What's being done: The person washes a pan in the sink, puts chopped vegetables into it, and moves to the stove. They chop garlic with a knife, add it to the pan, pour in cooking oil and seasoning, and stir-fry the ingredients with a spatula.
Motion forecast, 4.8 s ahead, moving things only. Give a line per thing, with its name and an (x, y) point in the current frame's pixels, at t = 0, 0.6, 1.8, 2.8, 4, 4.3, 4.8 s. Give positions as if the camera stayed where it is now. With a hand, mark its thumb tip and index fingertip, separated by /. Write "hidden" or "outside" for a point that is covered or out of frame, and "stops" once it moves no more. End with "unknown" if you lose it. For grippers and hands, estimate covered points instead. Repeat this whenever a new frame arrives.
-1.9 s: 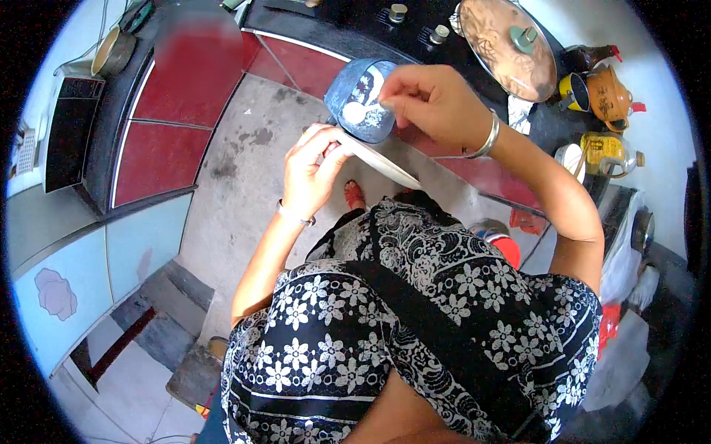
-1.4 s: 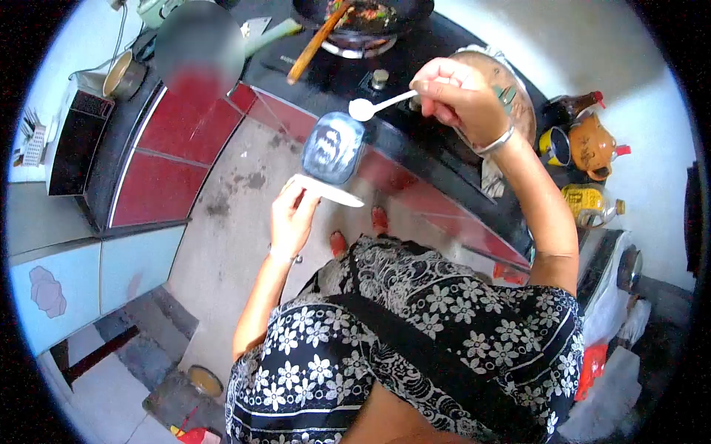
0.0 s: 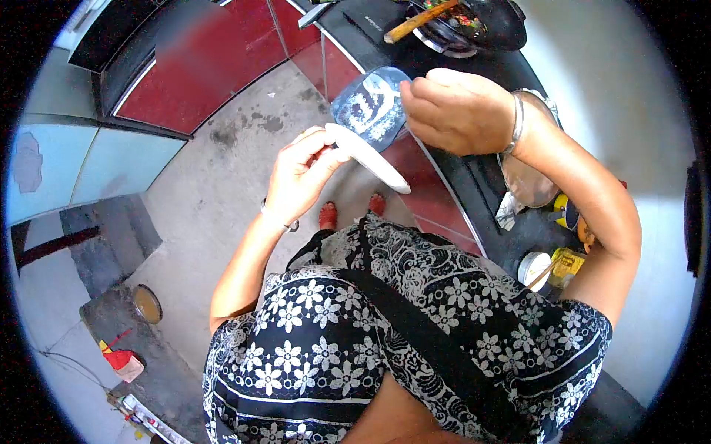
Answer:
clear seasoning box with white lid: (368, 119) (364, 119) (370, 114) (445, 108) (540, 157) (551, 164) (551, 164)
small white plastic spoon: hidden (385, 85) (492, 36) (503, 113) hidden hidden hidden
metal spatula with wooden handle: (425, 17) (425, 17) (425, 17) (425, 17) (425, 17) (425, 17) outside
left hand: (347, 157)/(345, 145) (339, 158)/(337, 145) (352, 149)/(353, 148) (444, 133)/(445, 138) (529, 190)/(520, 179) (361, 167)/(360, 161) (233, 129)/(239, 127)
right hand: (436, 131)/(418, 110) (423, 114)/(424, 106) (538, 38)/(531, 35) (518, 110)/(514, 105) (600, 191)/(602, 177) (422, 34)/outside outside

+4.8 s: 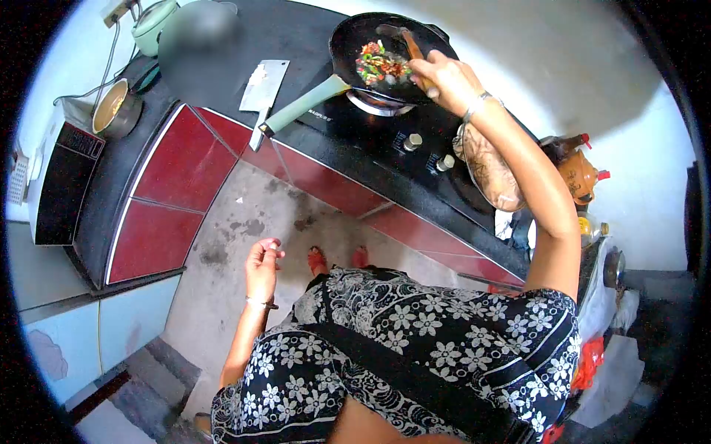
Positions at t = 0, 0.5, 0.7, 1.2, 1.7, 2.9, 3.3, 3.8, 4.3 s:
metal spatula with wooden handle: (414, 51) (427, 65) (416, 59) (428, 63) (463, 42) (439, 41) (456, 41) (444, 27) (469, 44)
left hand: (272, 245)/(277, 241) (275, 205)/(279, 204) (277, 206)/(282, 205) (275, 212)/(279, 212) (275, 212)/(280, 213) (275, 211)/(279, 212) (274, 212)/(279, 213) (273, 210)/(278, 210) (248, 198)/(253, 199)
right hand: (417, 80)/(413, 69) (460, 92)/(453, 80) (438, 83)/(433, 73) (456, 87)/(450, 75) (482, 17)/(485, 26) outside/(469, 23) (485, 7)/(485, 23) outside/(475, 15) (496, 5)/(498, 21)

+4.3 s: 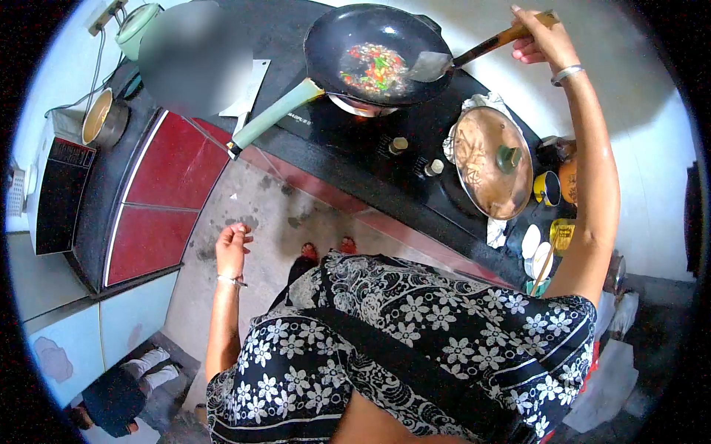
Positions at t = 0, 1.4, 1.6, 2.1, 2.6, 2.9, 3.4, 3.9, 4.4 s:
metal spatula with wooden handle: (480, 50) (470, 235) (448, 228) (512, 270) (512, 270) (512, 270) (512, 270) (512, 270) (515, 244)
steel cleaver: (247, 90) (303, 292) (299, 310) (408, 353) (527, 350) (542, 337) (516, 341) (522, 335) (484, 371)
chopped garlic: hidden (255, 214) (270, 215) (350, 217) (481, 222) (501, 240) (530, 269) stops
left hand: (240, 227)/(246, 226) (308, 262)/(305, 269) (295, 265)/(293, 275) (340, 314)/(327, 321) (419, 329)/(399, 338) (428, 323)/(406, 333) (407, 327)/(387, 336) (374, 336)/(374, 334) (334, 333)/(339, 332)
right hand: (516, 8)/(516, 26) (471, 259)/(471, 250) (451, 259)/(446, 249) (485, 250)/(475, 240) (463, 190)/(432, 180) (488, 152)/(470, 124) (515, 194)/(514, 185) (501, 181)/(495, 160) (501, 256)/(500, 251)

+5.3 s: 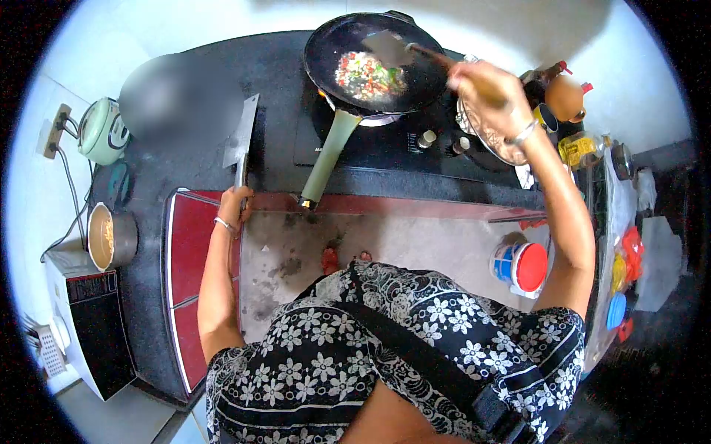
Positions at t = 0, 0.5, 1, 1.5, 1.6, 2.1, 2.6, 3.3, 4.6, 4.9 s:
metal spatula with wooden handle: (442, 61) (454, 40) (465, 47) (446, 100) (440, 112) (426, 83) (413, 67) (423, 89) (390, 119) (390, 119)
black wok with green handle: (375, 64) (375, 64) (375, 64) (375, 64) (375, 64) (386, 66) (374, 64) (373, 67) (408, 64) (418, 67)
steel cleaver: (242, 133) (251, 120) stops
left hand: (249, 188)/(247, 193) (256, 185)/(241, 184) (251, 186)/(234, 182) (256, 218)/(245, 213) (263, 212)/(259, 209) (336, 155)/(333, 169) (347, 165)/(345, 178) (346, 169)/(345, 182) (337, 163)/(356, 171) (329, 167)/(345, 172)
right hand: (460, 84)/(460, 72) (484, 19)/(475, 30) (481, 37)/(476, 40) (467, 134)/(464, 121) (463, 141)/(458, 129) (441, 109)/(438, 98) (424, 99)/(421, 88) (447, 126)/(441, 115) (403, 145)/(395, 132) (455, 138)/(466, 133)

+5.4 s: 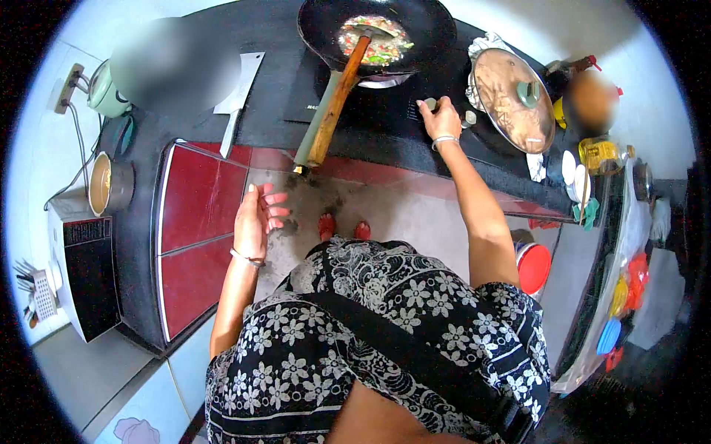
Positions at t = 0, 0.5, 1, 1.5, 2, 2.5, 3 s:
metal pot of yellow beans: (110, 184) (110, 184) (110, 184) (110, 184) (110, 184) (131, 161) (118, 136)
round metal stove knob: (430, 105) (427, 105) (422, 138) stops
left hand: (249, 186)/(272, 187) (238, 197)/(260, 197) (171, 244)/(187, 242) (120, 202)/(135, 190) (149, 155)/(159, 148) (175, 132)/(175, 120) (136, 105)/(143, 102)
right hand: (420, 102)/(439, 106) (421, 107)/(433, 102) (485, 101)/(483, 96) (319, 83)/(332, 75) (188, 141)/(154, 119) (190, 160)/(190, 144) (154, 151)/(157, 132)

